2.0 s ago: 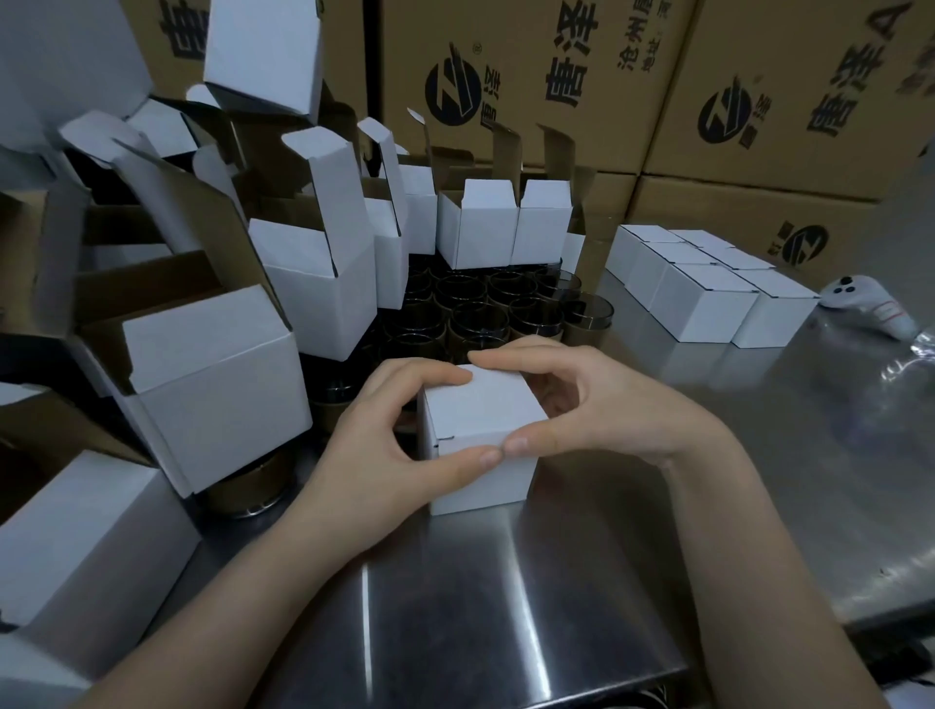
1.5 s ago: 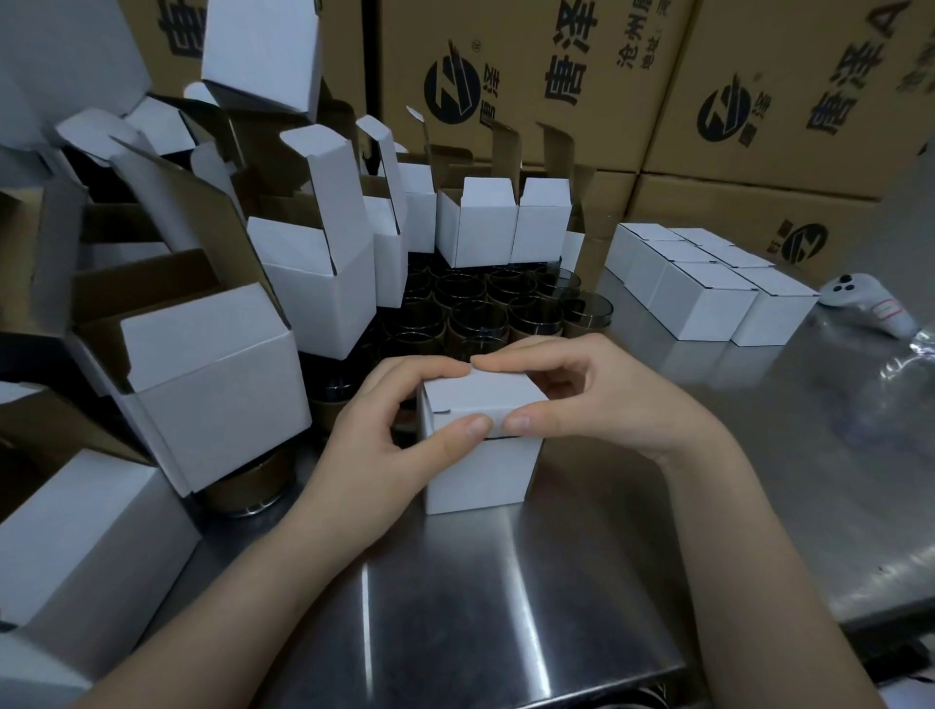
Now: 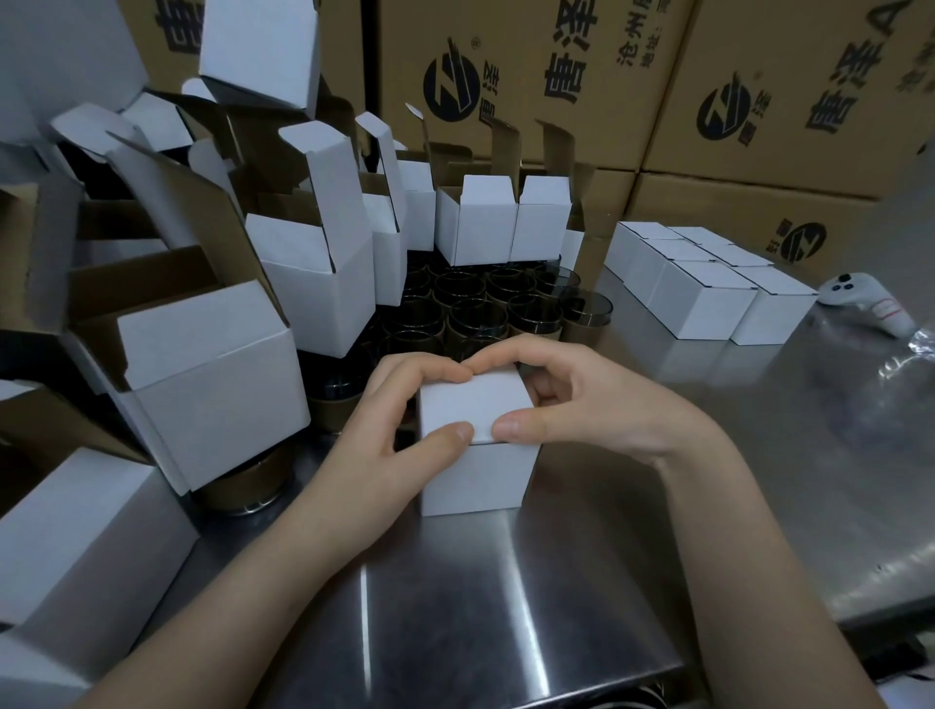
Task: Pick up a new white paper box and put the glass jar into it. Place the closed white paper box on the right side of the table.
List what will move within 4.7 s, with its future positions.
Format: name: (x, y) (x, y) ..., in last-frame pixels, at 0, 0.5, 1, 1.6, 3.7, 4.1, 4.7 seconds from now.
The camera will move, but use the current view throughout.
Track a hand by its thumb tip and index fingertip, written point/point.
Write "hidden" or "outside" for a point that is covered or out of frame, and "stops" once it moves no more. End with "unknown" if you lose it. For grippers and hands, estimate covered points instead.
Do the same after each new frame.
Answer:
white paper box: (476, 441) (475, 440) (494, 447) (781, 342) (814, 325) stops
white paper box: (260, 50) (260, 50) (260, 50) (260, 50) (253, 29) (254, 32) (262, 21)
left hand: (474, 432)/(475, 382) (478, 433)/(474, 380) (478, 419)/(488, 389) (486, 457)/(497, 466) (478, 458)/(498, 487) (462, 452)/(434, 504) (491, 456)/(498, 476)
right hand: (492, 431)/(466, 374) (486, 433)/(460, 372) (472, 495)/(478, 390) (772, 322)/(796, 299) (254, 31)/outside (271, 2)/outside outside

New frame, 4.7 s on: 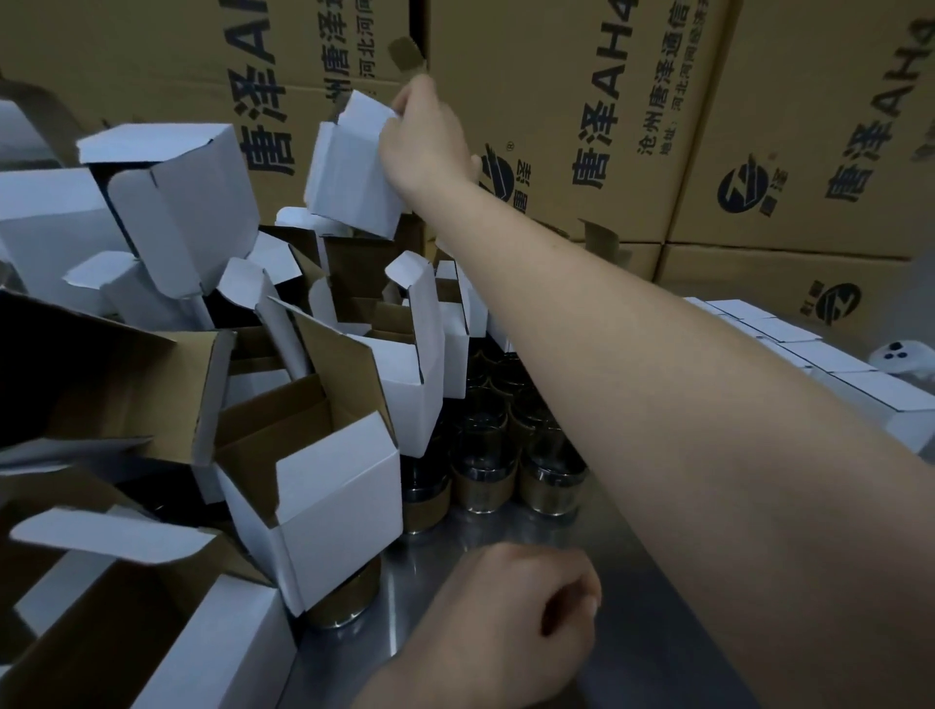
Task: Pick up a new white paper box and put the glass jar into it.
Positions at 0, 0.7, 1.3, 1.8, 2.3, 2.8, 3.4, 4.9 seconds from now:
white paper box: (361, 172) (640, 293) (640, 522) (597, 545) (560, 547) (558, 541) (554, 531) (552, 532)
glass jar with brown sleeve: (552, 477) (552, 477) hidden hidden hidden (581, 449) (596, 423) (547, 465)
left hand: (588, 571)/(597, 593) (562, 540)/(578, 539) (557, 522)/(532, 431) (611, 572)/(552, 481) (566, 547)/(503, 459) (574, 555)/(515, 452) (577, 559)/(509, 427) (577, 570)/(506, 417)
right hand: (403, 121)/(394, 110) (705, 195)/(684, 212) (656, 418)/(621, 391) (627, 460)/(580, 423) (555, 463)/(566, 412) (539, 458)/(574, 409) (629, 410)/(614, 380) (512, 472)/(539, 422)

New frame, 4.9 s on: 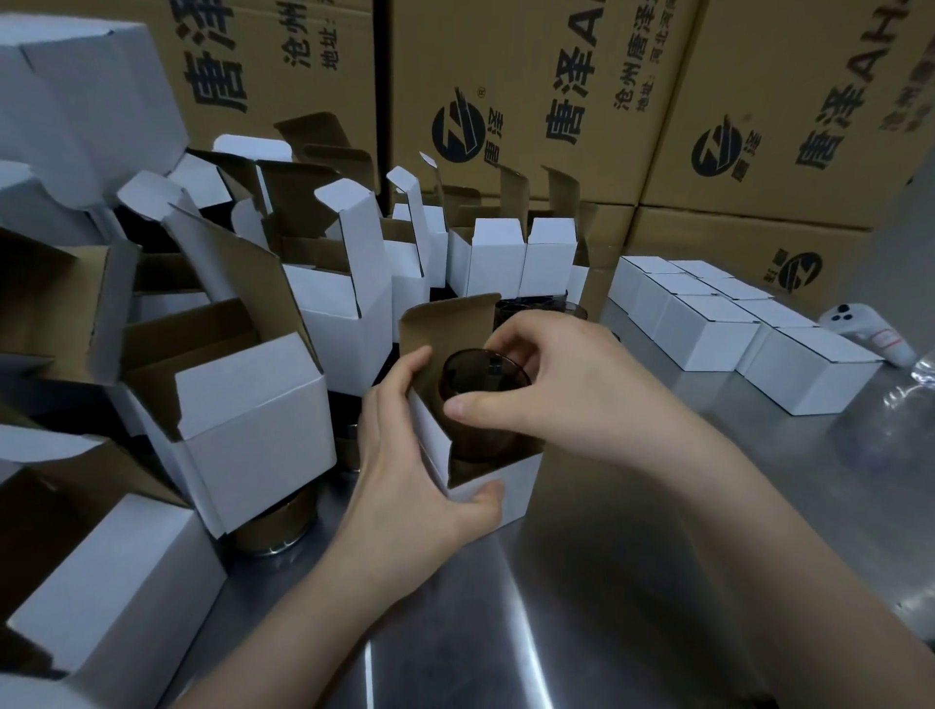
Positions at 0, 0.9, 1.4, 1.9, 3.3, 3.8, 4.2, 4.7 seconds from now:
white paper box: (475, 456) (470, 459) (471, 460) (478, 462) (480, 479) stops
glass jar with brown sleeve: (484, 401) (466, 427) (460, 431) (474, 443) hidden hidden hidden hidden
left hand: (505, 497)/(441, 350) (501, 493)/(437, 347) (498, 493)/(439, 348) (504, 476)/(442, 352) (429, 433)/(480, 428) (506, 496)/(495, 429) (505, 468)/(497, 420) (502, 475)/(494, 421)
right hand: (440, 400)/(476, 358) (431, 463)/(489, 422) (432, 474)/(483, 420) (522, 340)/(506, 329) (509, 419)/(478, 399) (502, 476)/(469, 402) (503, 451)/(469, 396) (504, 472)/(468, 398)

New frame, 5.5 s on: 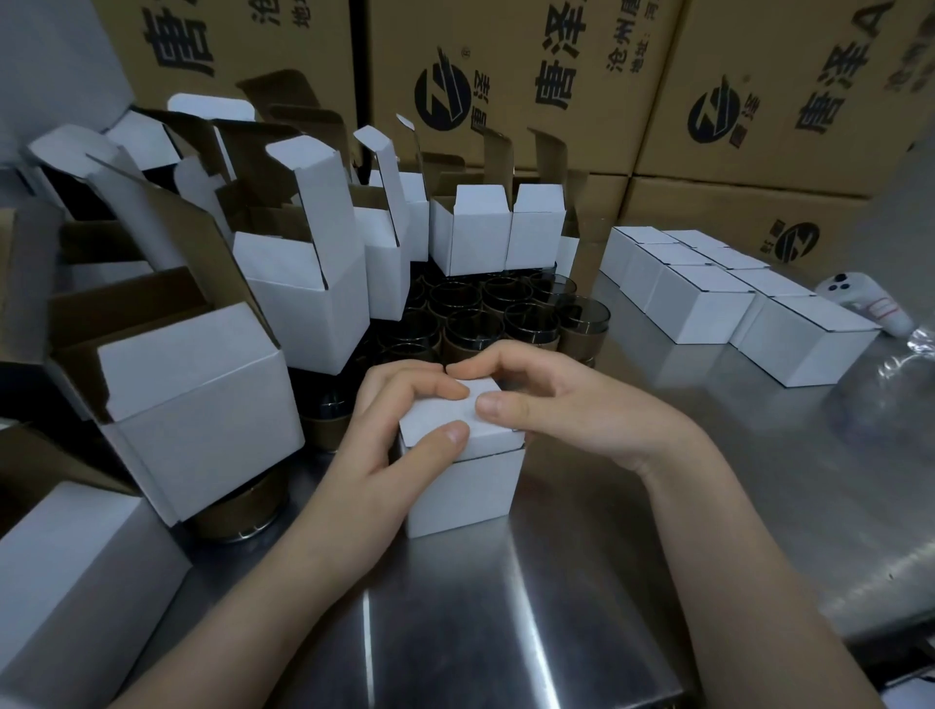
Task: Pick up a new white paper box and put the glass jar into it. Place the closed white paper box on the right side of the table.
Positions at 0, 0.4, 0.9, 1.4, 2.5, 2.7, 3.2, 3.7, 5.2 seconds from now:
white paper box: (462, 458) (462, 457) (461, 457) (460, 459) (746, 361) (750, 349) (737, 336) (751, 336) (751, 336)
white paper box: (307, 297) (307, 297) (307, 297) (307, 297) (307, 297) (307, 297) (307, 297) (307, 297) (368, 267)
left hand: (459, 429)/(473, 400) (470, 443)/(473, 398) (464, 447)/(472, 379) (460, 447)/(477, 373) (507, 509)/(517, 522) (508, 516)/(518, 520) (504, 517)/(514, 520) (499, 506)/(506, 514) (466, 452)/(481, 472)
right hand: (472, 402)/(454, 381) (472, 419)/(456, 382) (469, 431)/(452, 384) (467, 431)/(452, 378) (742, 343)/(767, 322) (743, 333)/(770, 314) (734, 336)/(766, 320) (531, 251)/(520, 212) (421, 150)/(439, 86)

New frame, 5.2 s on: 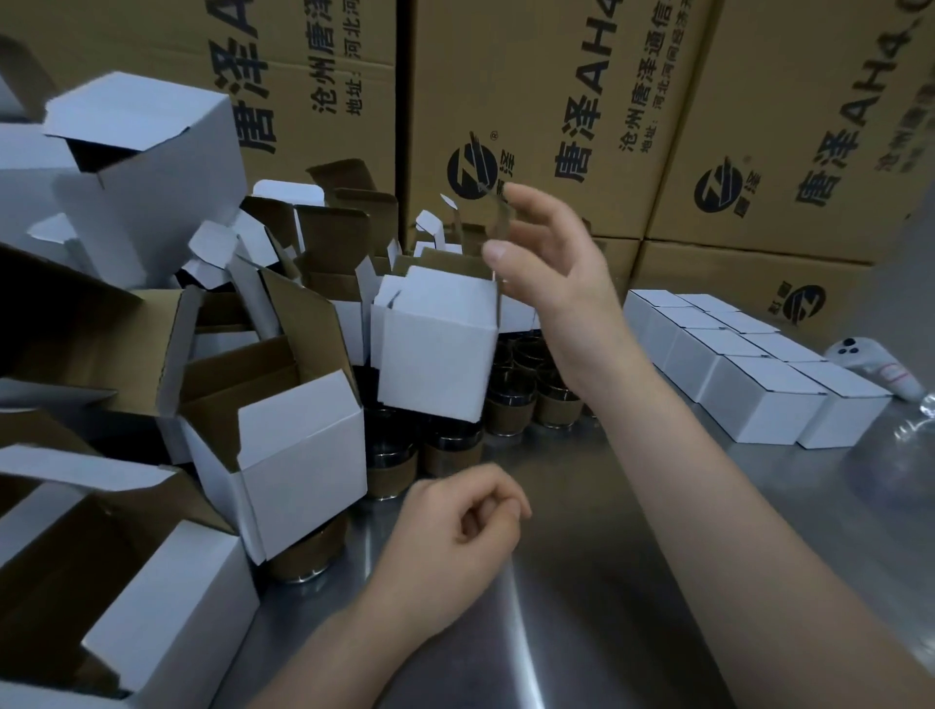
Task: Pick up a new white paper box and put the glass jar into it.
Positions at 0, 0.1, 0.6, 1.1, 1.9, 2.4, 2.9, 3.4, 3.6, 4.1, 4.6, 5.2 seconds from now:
white paper box: (437, 339) (481, 349) (538, 438) (522, 488) (517, 485) (519, 488) (520, 488) (517, 487) (517, 491) (517, 495) stops
glass jar with brown sleeve: hidden hidden hidden hidden (610, 381) (617, 378) (614, 333) (604, 337) (596, 338) (515, 398) (533, 416) (522, 441)
left hand: (515, 504)/(528, 523) (497, 488)/(502, 505) (463, 459)/(460, 422) (542, 509)/(503, 381) (548, 521)/(476, 419) (551, 531)/(479, 426) (549, 530)/(480, 420) (548, 524)/(488, 404) (543, 521)/(491, 388) stops
right hand: (485, 246)/(498, 193) (528, 253)/(532, 203) (600, 319)/(530, 295) (551, 361)/(491, 350) (599, 382)/(623, 346) (595, 371)/(640, 349) (632, 327)/(636, 310) (626, 351)/(578, 282) (619, 370)/(568, 286) (553, 416)/(512, 328) (561, 429)/(522, 347) (532, 472)/(504, 392)

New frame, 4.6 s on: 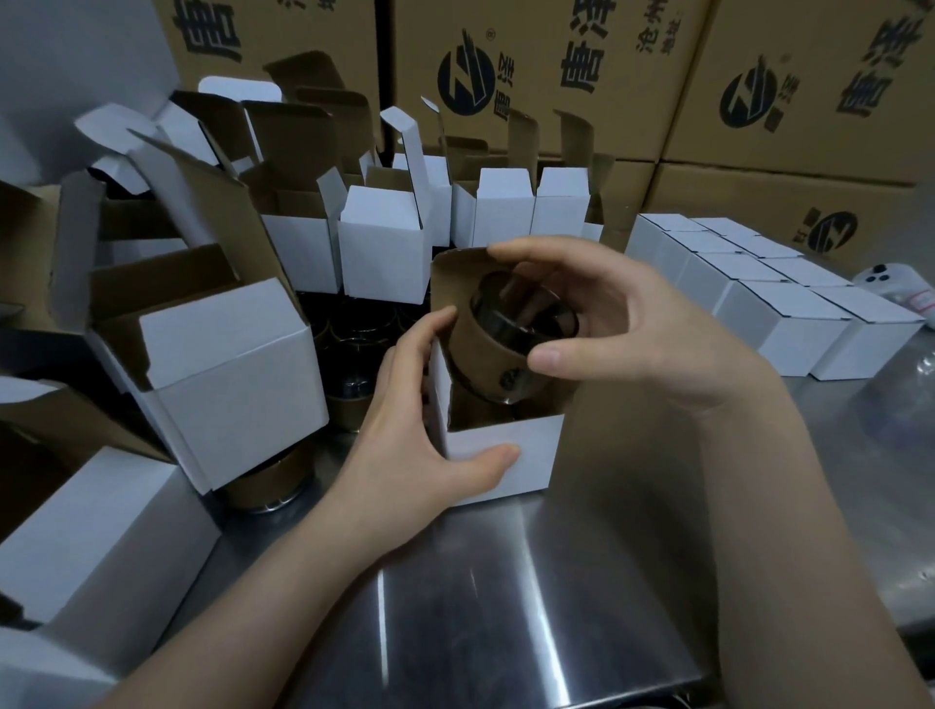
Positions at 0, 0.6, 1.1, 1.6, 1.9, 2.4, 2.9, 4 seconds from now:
glass jar with brown sleeve: (510, 336) (500, 366) (499, 379) (492, 390) (491, 396) (484, 394) (485, 397) (492, 401)
left hand: (517, 454)/(462, 308) (517, 457)/(459, 306) (519, 456)/(461, 308) (515, 454)/(463, 306) (514, 454)/(462, 307) (512, 450)/(458, 307) (511, 451)/(458, 310) (449, 360)/(483, 323)
right hand: (536, 346)/(496, 255) (505, 397)/(478, 311) (502, 407)/(467, 325) (492, 422)/(476, 358) (489, 422)/(483, 381) (494, 413)/(493, 372) (503, 411)/(478, 361) (531, 335)/(514, 305)

